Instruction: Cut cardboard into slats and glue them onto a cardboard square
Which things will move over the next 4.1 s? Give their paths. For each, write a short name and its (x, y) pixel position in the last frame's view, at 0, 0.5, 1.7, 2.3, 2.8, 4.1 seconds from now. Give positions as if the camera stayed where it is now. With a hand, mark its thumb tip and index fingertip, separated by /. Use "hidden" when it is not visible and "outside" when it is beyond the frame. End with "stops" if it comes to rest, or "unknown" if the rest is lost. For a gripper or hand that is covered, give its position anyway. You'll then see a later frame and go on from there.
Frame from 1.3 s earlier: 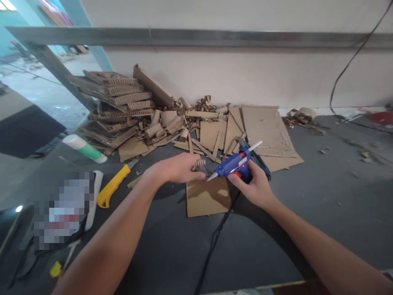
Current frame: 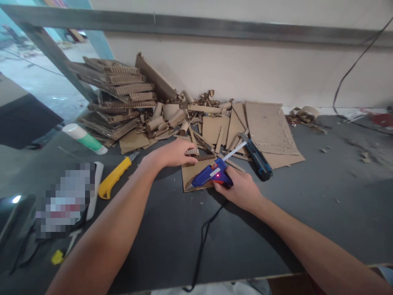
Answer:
blue hot glue gun: (212, 174) (211, 175) (218, 173) (224, 169) (230, 166) (246, 163)
left hand: (198, 162)/(192, 158) (196, 176)/(197, 154) (197, 176)/(198, 151) (197, 175)/(198, 150) (196, 174)/(198, 151) (196, 175)/(198, 153)
right hand: (218, 181)/(222, 179) (216, 182)/(220, 179) (227, 179)/(224, 173) (232, 176)/(231, 174) (238, 172)/(238, 171) (255, 166)/(256, 168)

